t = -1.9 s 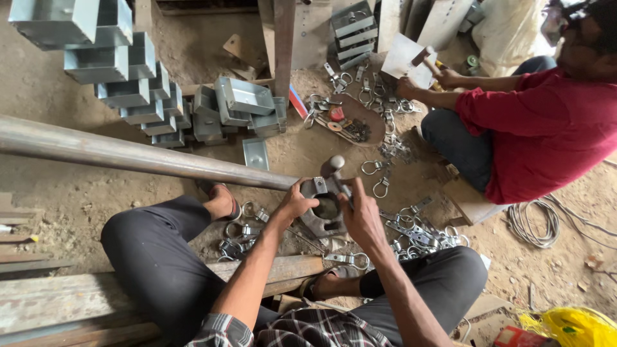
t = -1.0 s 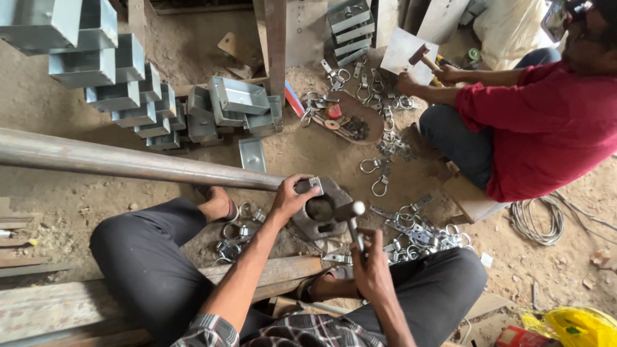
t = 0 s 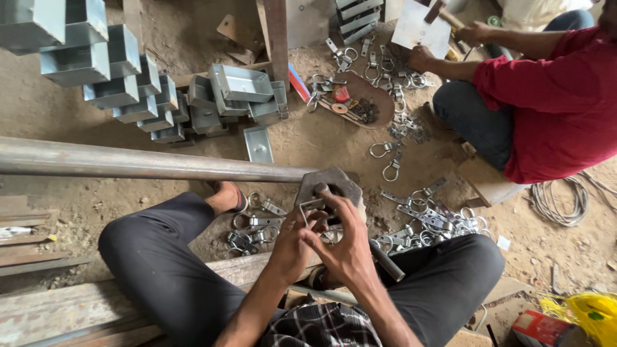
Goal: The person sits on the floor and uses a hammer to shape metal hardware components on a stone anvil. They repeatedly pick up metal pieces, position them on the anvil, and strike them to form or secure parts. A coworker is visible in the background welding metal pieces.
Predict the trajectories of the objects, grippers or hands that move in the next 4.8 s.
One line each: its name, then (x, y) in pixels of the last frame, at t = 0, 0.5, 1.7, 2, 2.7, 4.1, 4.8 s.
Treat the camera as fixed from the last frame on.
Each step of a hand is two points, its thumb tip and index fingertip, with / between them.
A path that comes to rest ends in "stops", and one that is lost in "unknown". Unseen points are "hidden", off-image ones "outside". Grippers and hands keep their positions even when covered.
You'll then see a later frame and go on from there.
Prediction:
small bent metal bracket: (311, 209) (320, 216) (328, 214) (331, 217) (330, 218) (338, 225) (406, 184)
left hand: (307, 223)/(319, 203) (311, 228)/(320, 214) (330, 227)/(333, 214) (328, 227)/(332, 215) (329, 232)/(329, 218) (339, 241)/(341, 221) (361, 198)/(351, 170)
right hand: (296, 238)/(326, 189) (313, 244)/(328, 205) (340, 228)/(339, 211) (338, 234)/(340, 218) (340, 236)/(339, 219) (345, 244)/(343, 219) (418, 192)/(411, 186)

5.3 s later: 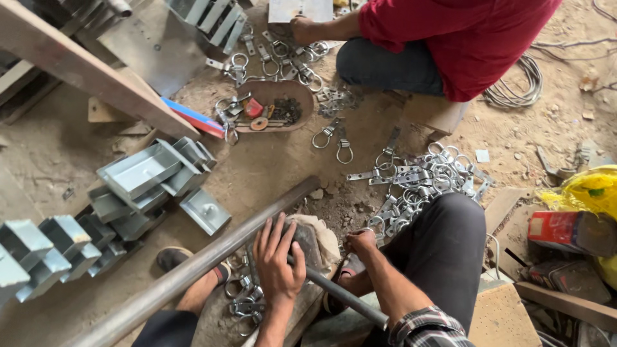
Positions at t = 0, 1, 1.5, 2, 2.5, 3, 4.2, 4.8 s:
metal strap with ring: hidden hidden hidden hidden hidden hidden (396, 182) (304, 221)
left hand: (295, 243)/(291, 223) (286, 252)/(287, 230) (280, 249)/(283, 226) (284, 237)/(283, 219) (286, 236)/(287, 220) (282, 231)/(286, 218) (283, 243)/(284, 226) (245, 281)/(245, 255)
right hand: (343, 230)/(344, 232) (328, 244)/(329, 245) (333, 242)/(342, 244) (364, 185)/(372, 187) (374, 176)/(377, 177) (377, 201)/(396, 199) (399, 174)/(394, 179) (351, 246)/(348, 233)

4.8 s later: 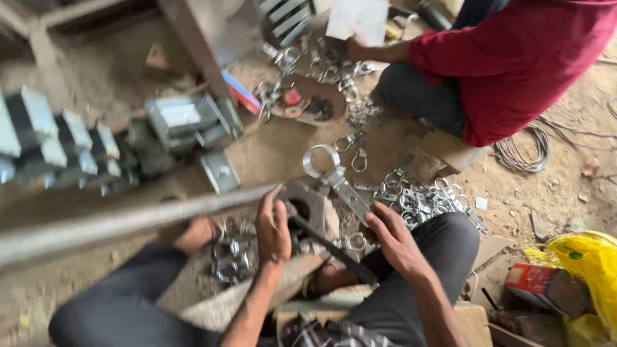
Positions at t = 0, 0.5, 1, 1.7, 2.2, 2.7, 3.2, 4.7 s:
metal-handled hammer: (322, 241) (319, 230) (324, 225) (417, 258) (409, 250) (418, 248) (397, 252) (321, 262)
metal strap with ring: (337, 181) (295, 288) (264, 249) (295, 209) (303, 221) stops
left hand: (280, 202)/(280, 185) (224, 280)/(286, 269) (226, 252)/(250, 241) (273, 214)/(260, 200) (296, 253)/(289, 265) (320, 279)/(301, 293) (295, 262)/(278, 267) (318, 292)/(309, 296)
right hand: (373, 217)/(370, 209) (349, 269)/(347, 258) (333, 255)/(337, 263) (414, 315)/(419, 303) (414, 290)/(408, 296) (422, 288)/(412, 294) (403, 287)/(397, 280) (325, 282)/(330, 276)

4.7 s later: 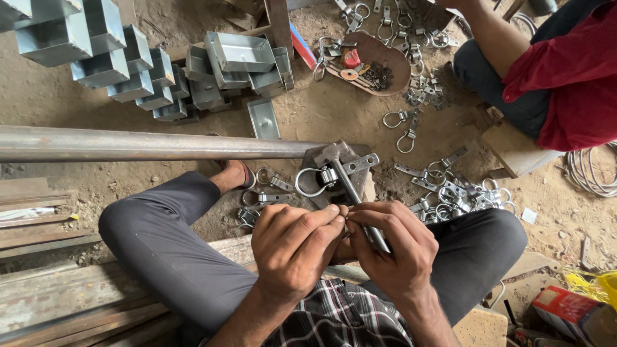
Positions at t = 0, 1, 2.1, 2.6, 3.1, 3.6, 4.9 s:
left hand: (345, 218)/(337, 219) (352, 231)/(345, 230) (367, 241)/(351, 236) (362, 239)/(351, 242) (367, 245)/(357, 247) (367, 241)/(350, 243) (306, 247)/(305, 235)
right hand: (351, 220)/(357, 211) (382, 203)/(384, 207) (363, 238)/(374, 226) (358, 241)/(375, 227) (379, 215)/(393, 211) (461, 188)/(472, 189) (357, 201)/(370, 195)

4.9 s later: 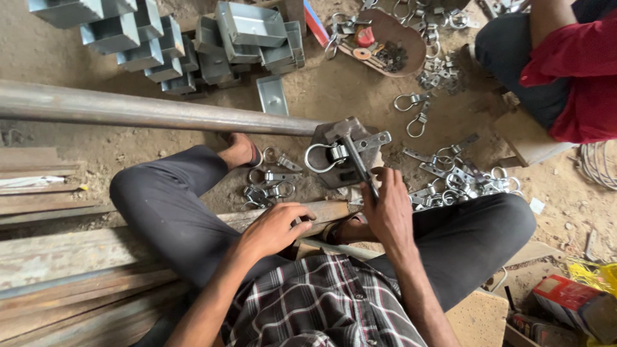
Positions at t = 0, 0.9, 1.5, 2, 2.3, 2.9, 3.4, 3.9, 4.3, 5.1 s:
metal-handled hammer: (358, 162) (355, 166) (363, 163) (447, 230) (453, 234) (445, 229) (449, 231) (447, 229) stops
steel punch: hidden (305, 240) (274, 206) (288, 166) (276, 179) (312, 246) (340, 137) (352, 133) (356, 134) (340, 139)
left hand: (310, 227)/(310, 216) (308, 247)/(305, 240) (283, 166)/(290, 170) (303, 164)/(297, 163) (290, 158)/(281, 157) (324, 236)/(326, 243) (353, 143)/(349, 137) (365, 139)/(363, 130) (368, 142)/(366, 135) (358, 146)/(348, 140)
right hand: (364, 183)/(378, 177) (381, 198)/(393, 186) (370, 198)/(372, 188) (436, 267)/(435, 257) (439, 269)/(439, 260) (431, 265)/(431, 252) (435, 265)/(432, 253) stops

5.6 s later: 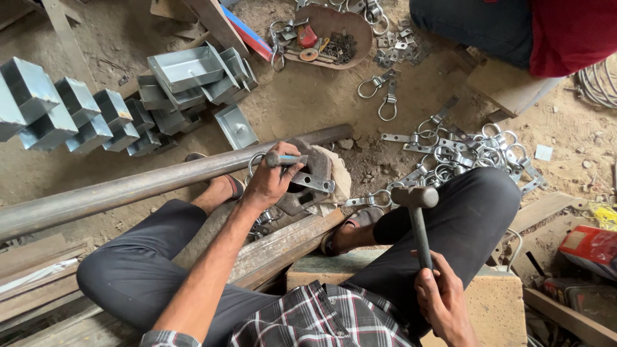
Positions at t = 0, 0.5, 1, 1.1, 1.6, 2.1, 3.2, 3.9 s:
metal-handled hammer: (419, 229) (421, 229) (422, 227) (421, 227) (420, 227) (434, 235) (426, 201) (459, 233)
steel punch: (287, 160) (293, 182) (297, 169) (299, 169) (301, 167) (307, 166) (320, 167) (283, 174)
left hand: (301, 166)/(296, 157) (307, 186)/(305, 177) (307, 173)/(309, 164) (310, 174)/(311, 166) (315, 175)/(312, 165) (318, 175)/(318, 166) (328, 175)/(321, 169) (298, 177)/(298, 170)
right hand: (421, 269)/(413, 255) (423, 268)/(414, 251) (424, 267)/(415, 250) (424, 266)/(415, 250) (423, 265)/(414, 248) (436, 269)/(422, 255) (402, 260)/(397, 251) (457, 268)/(436, 279)

